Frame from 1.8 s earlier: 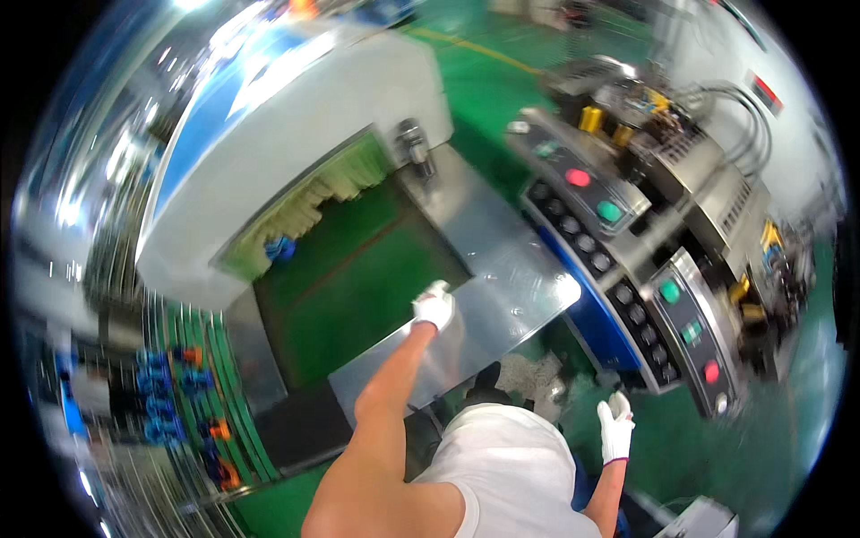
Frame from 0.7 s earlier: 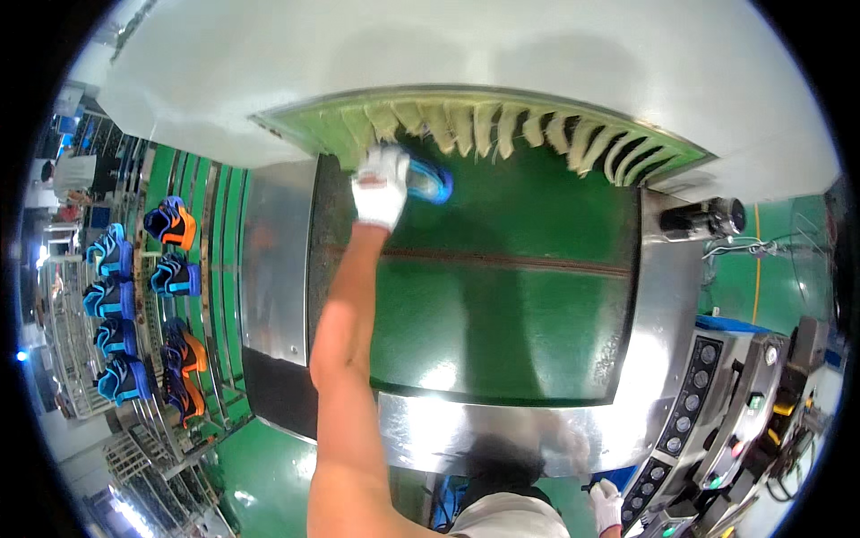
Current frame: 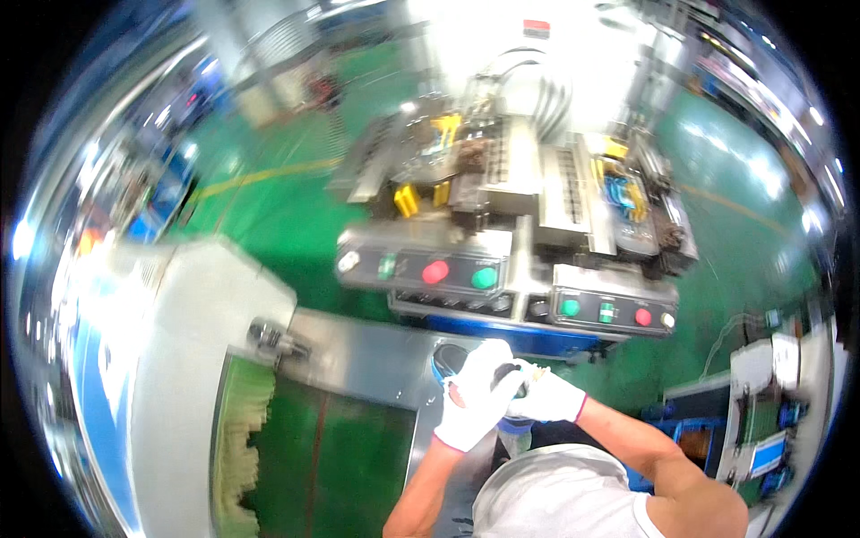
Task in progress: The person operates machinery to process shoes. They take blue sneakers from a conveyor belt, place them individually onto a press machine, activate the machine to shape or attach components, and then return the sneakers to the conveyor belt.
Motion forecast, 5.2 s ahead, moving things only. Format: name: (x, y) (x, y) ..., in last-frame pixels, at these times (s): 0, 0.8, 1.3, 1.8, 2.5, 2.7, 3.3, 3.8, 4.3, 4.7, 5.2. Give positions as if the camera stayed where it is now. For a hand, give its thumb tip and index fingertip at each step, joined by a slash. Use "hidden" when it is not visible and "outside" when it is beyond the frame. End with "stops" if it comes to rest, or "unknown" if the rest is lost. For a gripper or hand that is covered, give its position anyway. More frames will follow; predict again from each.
black and blue sneaker: (464, 369) (698, 318) (671, 216) (621, 198) (640, 184) stops
black and blue sneaker: (621, 192) (618, 197) (628, 213) (448, 401) stops
black and blue sneaker: hidden hidden hidden hidden hidden (246, 482) (263, 489) (329, 489) (487, 371) (588, 256) (585, 255)
left hand: (518, 379)/(514, 356) (617, 207)/(595, 194) (594, 232)/(586, 220) (445, 420)/(409, 420) (394, 444)/(380, 437) (292, 462)/(280, 455) (255, 494)/(251, 494) (332, 479)/(329, 482) (472, 331)/(449, 299) (450, 183)/(435, 166) (444, 160)/(420, 150)
right hand: (500, 409)/(503, 380) (689, 362)/(688, 354) (668, 234)/(666, 235) (608, 199)/(615, 204) (576, 321)/(566, 281) (592, 341)/(583, 312) (651, 365)/(654, 348) (470, 440)/(464, 413) (484, 379)/(474, 351) (604, 289)/(583, 265) (605, 283)/(594, 268)

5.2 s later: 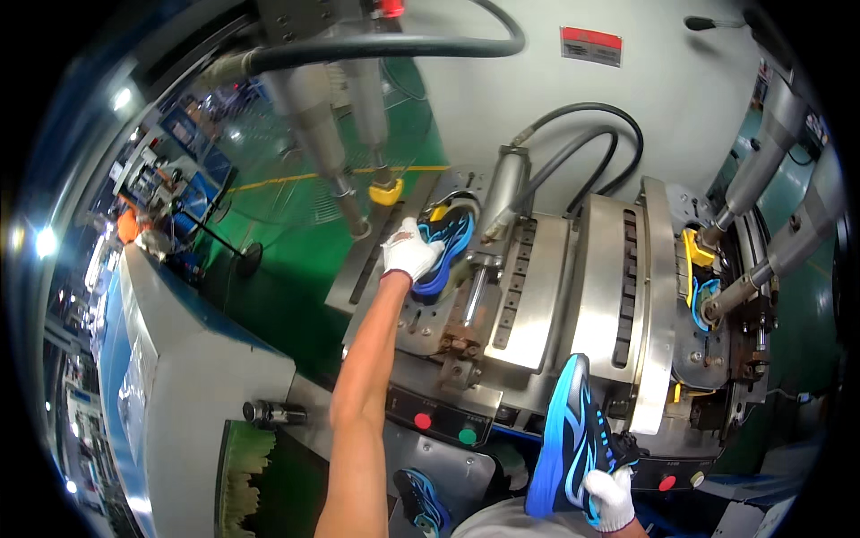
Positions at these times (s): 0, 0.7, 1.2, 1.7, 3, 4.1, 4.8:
black and blue sneaker: (423, 503) (423, 503) (423, 503) (423, 503) outside hidden hidden
black and blue sneaker: (442, 249) (367, 493) (397, 525) (396, 526) outside hidden hidden
black and blue sneaker: (578, 444) (516, 228) (478, 235) (434, 271) hidden hidden hidden
left hand: (441, 246)/(413, 227) (372, 526)/(345, 521) (424, 531)/(403, 537) (423, 528)/(411, 528) outside (514, 518)/(510, 509) (309, 513)/(301, 506)
right hand: (588, 480)/(593, 441) (464, 234)/(472, 231) (465, 229)/(467, 226) (487, 425)/(467, 390) outside outside/(629, 524) (528, 515)/(535, 492)

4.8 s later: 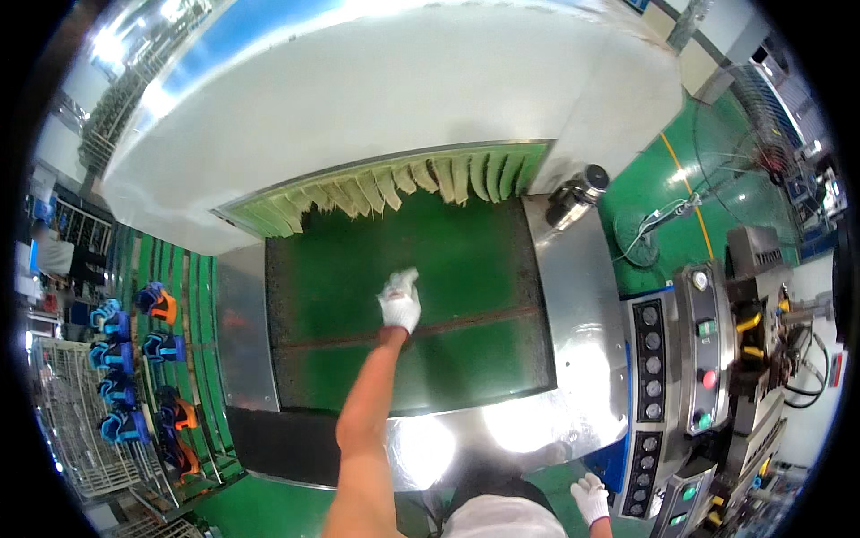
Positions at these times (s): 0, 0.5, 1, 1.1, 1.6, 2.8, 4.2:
black and blue sneaker: (754, 483) (754, 483) (754, 483) (754, 483) (754, 483) (754, 483) (701, 479)
black and blue sneaker: hidden hidden hidden hidden (454, 231) outside (740, 491)
left hand: (401, 288)/(403, 272) (326, 177)/(313, 175) (434, 166)/(420, 162) (442, 168)/(427, 163) (455, 251)/(440, 234) (706, 504)/(719, 486) (693, 469)/(708, 449)
right hand: (573, 486)/(586, 473) (600, 537)/(608, 533) (601, 531)/(606, 527) (594, 532)/(602, 528) (558, 489)/(569, 473) outside/(680, 536) (735, 489)/(729, 489)

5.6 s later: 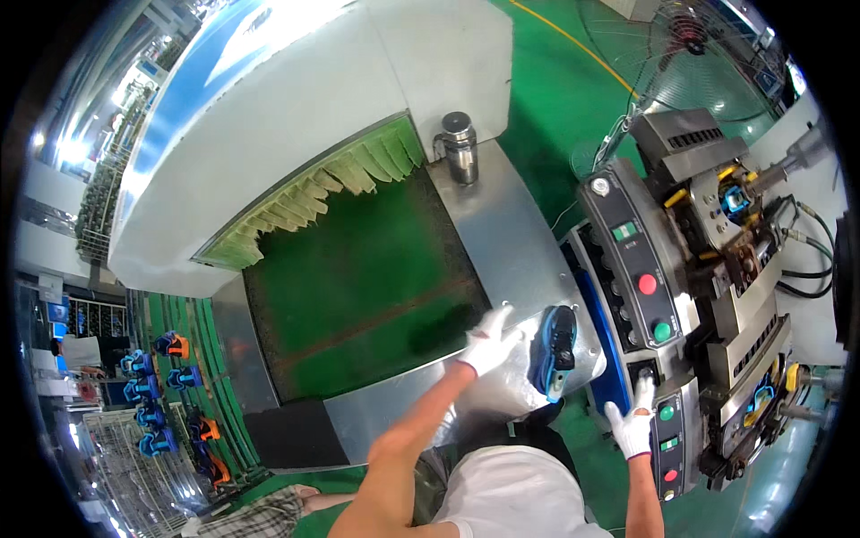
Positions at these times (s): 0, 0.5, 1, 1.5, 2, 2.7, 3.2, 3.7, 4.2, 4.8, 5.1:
black and blue sneaker: (554, 352) (565, 352) (578, 362) (568, 357) (555, 338) stops
black and blue sneaker: (734, 202) (734, 202) (734, 202) (734, 202) (734, 202) (734, 202) (734, 202) (734, 202) (734, 202) (708, 201) (729, 190)
black and blue sneaker: hidden hidden hidden hidden hidden hidden hidden (412, 293) (646, 358) (736, 402) (738, 341)
left hand: (516, 331)/(506, 305) (271, 202)/(264, 203) (315, 183)/(305, 180) (380, 174)/(368, 164) (406, 268)/(401, 247) (336, 165)/(328, 158) (353, 172)/(338, 164) (417, 315)/(401, 293) (653, 332)/(673, 296) (715, 202)/(709, 172) (722, 196)/(719, 157)
right hand: (608, 409)/(642, 380) (577, 365)/(599, 353) (592, 377)/(613, 365) (578, 375)/(600, 364) (559, 351)/(586, 332) (471, 274)/(487, 247) (473, 276)/(488, 242) (459, 304)/(468, 268) (615, 390)/(620, 342) (721, 444)/(718, 402) (726, 365)/(724, 350)

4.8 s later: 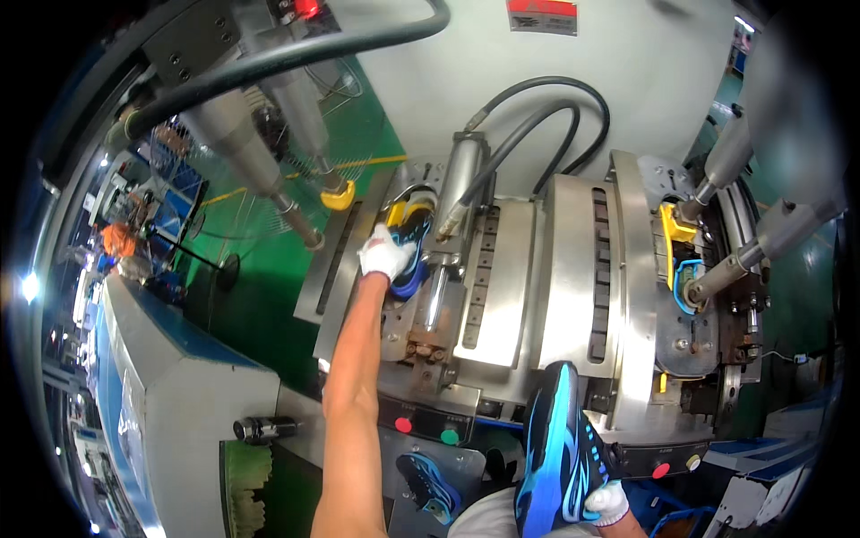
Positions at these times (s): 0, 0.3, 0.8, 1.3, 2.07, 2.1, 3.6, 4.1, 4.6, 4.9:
black and blue sneaker: (408, 250) (343, 297) (380, 506) (406, 508) (401, 494) (400, 492) (409, 497) stops
black and blue sneaker: (558, 451) (497, 398) (420, 246) (411, 256) (383, 253) stops
black and blue sneaker: hidden hidden hidden hidden hidden hidden hidden (272, 537) outside outside
left hand: (410, 246)/(382, 230) (340, 321)/(306, 294) (385, 516)/(366, 514) (423, 517)/(398, 514) (422, 500)/(404, 500) (424, 497)/(405, 498) (263, 520)/(259, 518) outside outside outside
right hand: (578, 497)/(568, 432) (512, 428)/(508, 403) (417, 226)/(424, 221) (410, 244)/(420, 239) (471, 434)/(448, 400) (469, 431)/(448, 397) (338, 528)/(330, 511) (346, 532)/(333, 514) outside outside

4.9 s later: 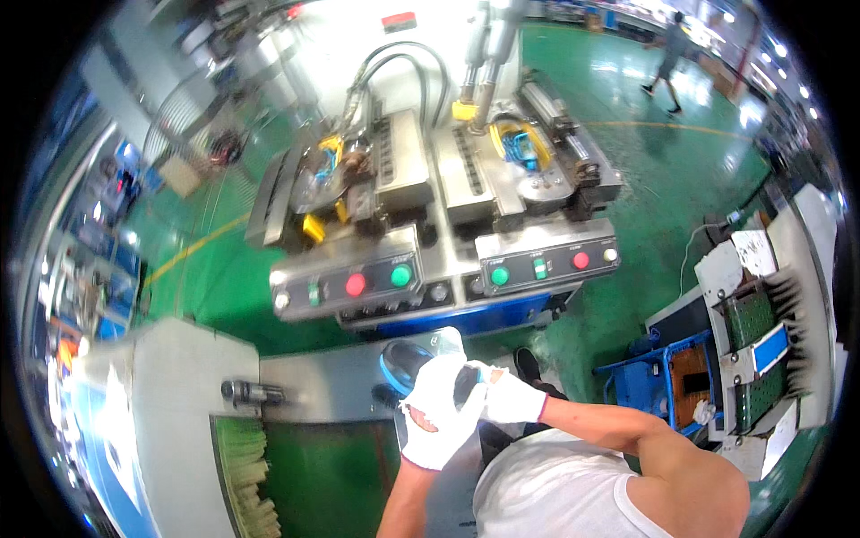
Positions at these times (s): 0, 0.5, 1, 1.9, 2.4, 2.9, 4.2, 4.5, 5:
black and blue sneaker: (419, 375) (419, 375) (419, 375) (419, 375) (419, 375) (419, 375) (656, 354) (772, 383) (789, 361)
black and blue sneaker: (406, 405) (406, 405) (406, 405) (406, 405) (406, 405) (406, 405) (571, 345) (718, 313) (772, 313)
black and blue sneaker: (520, 148) (520, 148) (511, 154) (387, 459) (422, 452) (423, 448) (427, 372) stops
black and blue sneaker: (423, 370) (619, 259) (633, 252) (520, 161) (534, 148) (524, 153) hidden hidden hidden
left hand: (476, 391)/(461, 364) (531, 169)/(508, 155) (520, 144)/(498, 141) (406, 477)/(375, 489) (438, 453)/(408, 475) (451, 446)/(432, 467) (596, 384)/(569, 372) (726, 339)/(724, 308) (760, 330)/(762, 307)
right hand: (464, 409)/(455, 378) (624, 286)/(617, 272) (640, 290)/(642, 275) (512, 152)/(527, 154) (517, 148)/(526, 151) (504, 298)/(482, 258) (659, 369)/(670, 358) (758, 396)/(769, 408) (790, 359)/(804, 368)

